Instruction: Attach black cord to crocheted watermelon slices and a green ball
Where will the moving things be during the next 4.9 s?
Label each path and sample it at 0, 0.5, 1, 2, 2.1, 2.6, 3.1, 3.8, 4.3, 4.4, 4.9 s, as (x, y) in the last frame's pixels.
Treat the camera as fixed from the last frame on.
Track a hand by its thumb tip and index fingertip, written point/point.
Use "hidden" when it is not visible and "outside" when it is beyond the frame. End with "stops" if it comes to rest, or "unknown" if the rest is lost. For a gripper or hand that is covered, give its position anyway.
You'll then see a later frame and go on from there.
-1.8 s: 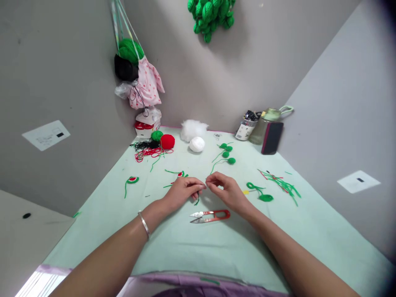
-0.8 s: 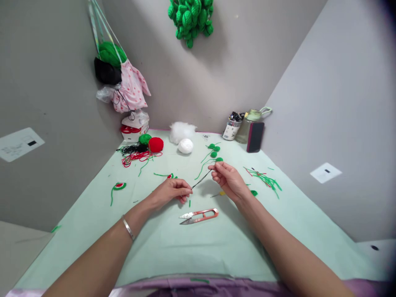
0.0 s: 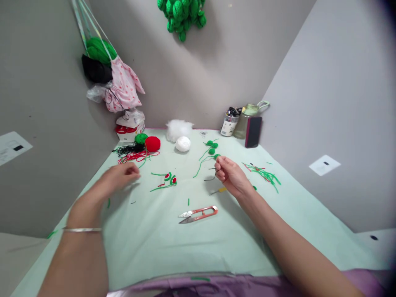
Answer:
crocheted watermelon slice: (119, 182) (123, 178) (189, 179) (185, 180) (186, 180) (188, 180) (191, 184) (190, 189) (195, 196) (198, 196) (196, 199)
black cord threaded on a needle: (212, 177) (209, 184) (203, 187) (200, 191) (201, 192) (201, 192) (201, 193) (195, 195) (199, 193) (200, 191) (206, 185)
tangle of loose red yarn: (133, 157) (133, 157) (157, 169) stops
left hand: (143, 177)/(139, 176) (129, 181)/(123, 178) (189, 179)/(190, 177) (186, 181)/(187, 179) (186, 181)/(187, 179) (188, 181)/(189, 178) (190, 183)/(191, 182) (196, 191)/(193, 189) (198, 196)/(198, 199) stops
right hand: (218, 158)/(219, 162) (213, 160)/(215, 166) (200, 176)/(197, 177) (198, 183)/(195, 186) (198, 183)/(195, 186) (196, 183)/(191, 184) (194, 184)/(195, 185) (194, 189)/(193, 193) (196, 176)/(198, 184) (199, 172)/(202, 179) (214, 159)/(217, 164)

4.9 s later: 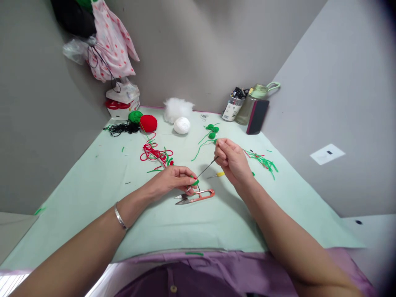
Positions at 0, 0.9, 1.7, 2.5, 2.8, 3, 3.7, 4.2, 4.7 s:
crocheted watermelon slice: (196, 181) (196, 183) (196, 183) (196, 183) (196, 184) (193, 175) (183, 161) (182, 164) (181, 159)
black cord threaded on a needle: (207, 167) (209, 166) (210, 166) (210, 166) (210, 166) (207, 162) (189, 160) (189, 161) (189, 157)
left hand: (197, 181)/(196, 181) (198, 181)/(196, 182) (198, 181)/(195, 182) (199, 182)/(196, 183) (199, 182)/(196, 183) (194, 175)/(193, 174) (185, 163)/(181, 160) (187, 167)/(182, 165) (184, 162)/(181, 159)
right hand: (218, 141)/(219, 146) (226, 136)/(227, 143) (226, 137)/(228, 143) (227, 137)/(228, 143) (227, 136)/(228, 143) (224, 138)/(225, 144) (191, 169)/(195, 174) (192, 170)/(194, 175) (190, 167)/(188, 169)

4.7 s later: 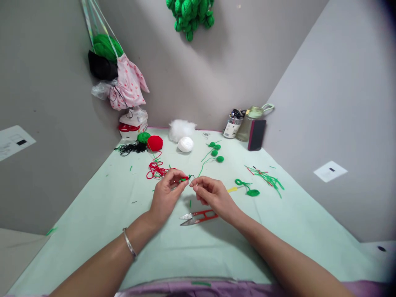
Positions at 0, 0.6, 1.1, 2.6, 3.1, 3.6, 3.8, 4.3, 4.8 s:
crocheted watermelon slice: (186, 179) (189, 183) (193, 185) (197, 189) (194, 187) (194, 189) (195, 188) stops
black cord threaded on a needle: (192, 177) (194, 180) (200, 188) (203, 185) (198, 187) (203, 186) (206, 182) (207, 181) (198, 195)
left hand: (188, 182)/(185, 179) (186, 185)/(190, 185) (193, 188)/(192, 186) (198, 191)/(201, 188) (195, 189)/(196, 189) (196, 191)/(197, 190) (196, 190)/(196, 190) (195, 189)/(194, 188) (196, 190)/(192, 182)
right hand: (194, 187)/(192, 189) (193, 187)/(196, 191) (204, 176)/(204, 183) (206, 173)/(209, 177) (197, 186)/(198, 188) (204, 174)/(204, 178) (210, 168)/(212, 172) (214, 166)/(216, 170) (197, 184)/(199, 188)

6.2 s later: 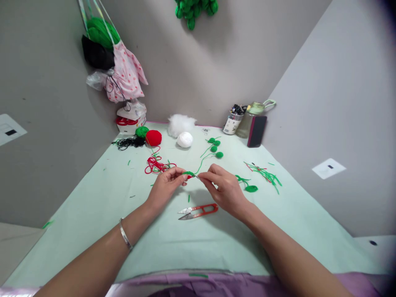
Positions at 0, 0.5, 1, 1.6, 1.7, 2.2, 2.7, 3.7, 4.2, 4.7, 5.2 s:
crocheted watermelon slice: (189, 175) (191, 176) (193, 177) (193, 177) (192, 176) (192, 178) (193, 179) (192, 185) (191, 179) (190, 180) (187, 175)
black cord threaded on a needle: (197, 177) (199, 178) (200, 180) (198, 178) (197, 178) (197, 179) (197, 180) (204, 186) (203, 176) (198, 181) (197, 179)
left hand: (188, 174)/(189, 175) (189, 177)/(191, 177) (192, 178)/(195, 178) (191, 176)/(194, 177) (190, 176)/(194, 176) (192, 177)/(195, 180) (193, 180)/(193, 181) (194, 186)/(192, 187) (192, 179)/(193, 177) (191, 180)/(188, 180) (188, 176)/(189, 174)
right hand: (204, 178)/(198, 179) (205, 178)/(199, 180) (202, 177)/(197, 180) (199, 177)/(197, 179) (201, 177)/(196, 178) (204, 178)/(196, 179) (199, 179)/(196, 178) (213, 168)/(213, 173) (212, 171)/(210, 174) (203, 176)/(205, 179) (204, 178)/(205, 183)

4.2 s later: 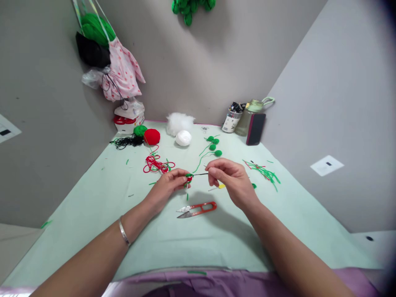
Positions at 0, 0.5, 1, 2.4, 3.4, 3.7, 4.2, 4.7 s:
black cord threaded on a needle: (200, 174) (196, 180) (195, 178) (196, 186) (193, 183) (193, 183) (201, 178) (194, 174)
right hand: (209, 169)/(207, 172) (200, 175)/(202, 178) (201, 177)/(203, 181) (195, 179)/(195, 183) (197, 179)/(192, 177) (196, 180)/(192, 183) (208, 169)/(208, 174) (200, 180)/(197, 185)

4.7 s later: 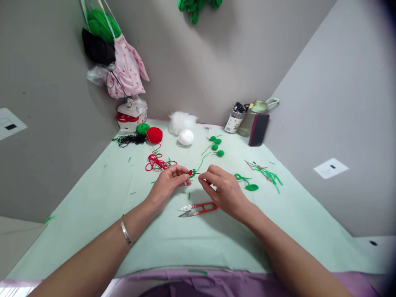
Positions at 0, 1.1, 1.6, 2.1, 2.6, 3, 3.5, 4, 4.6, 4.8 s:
crocheted watermelon slice: (192, 173) (193, 170) (195, 172) (197, 177) (197, 177) (196, 176) (195, 175) (194, 177) (193, 179) (191, 183)
left hand: (191, 174)/(188, 173) (190, 173)/(191, 170) (191, 173)/(193, 171) (194, 178)/(195, 177) (196, 180)/(194, 177) (195, 179)/(191, 177) (195, 178)/(196, 176) (195, 180)/(198, 181) stops
right hand: (203, 179)/(200, 184) (208, 174)/(201, 176) (206, 174)/(204, 176) (208, 176)/(205, 178) (204, 174)/(206, 175) (204, 174)/(202, 175) (204, 176)/(200, 178) (202, 179)/(200, 178) (198, 186)/(195, 181) (198, 186)/(194, 182)

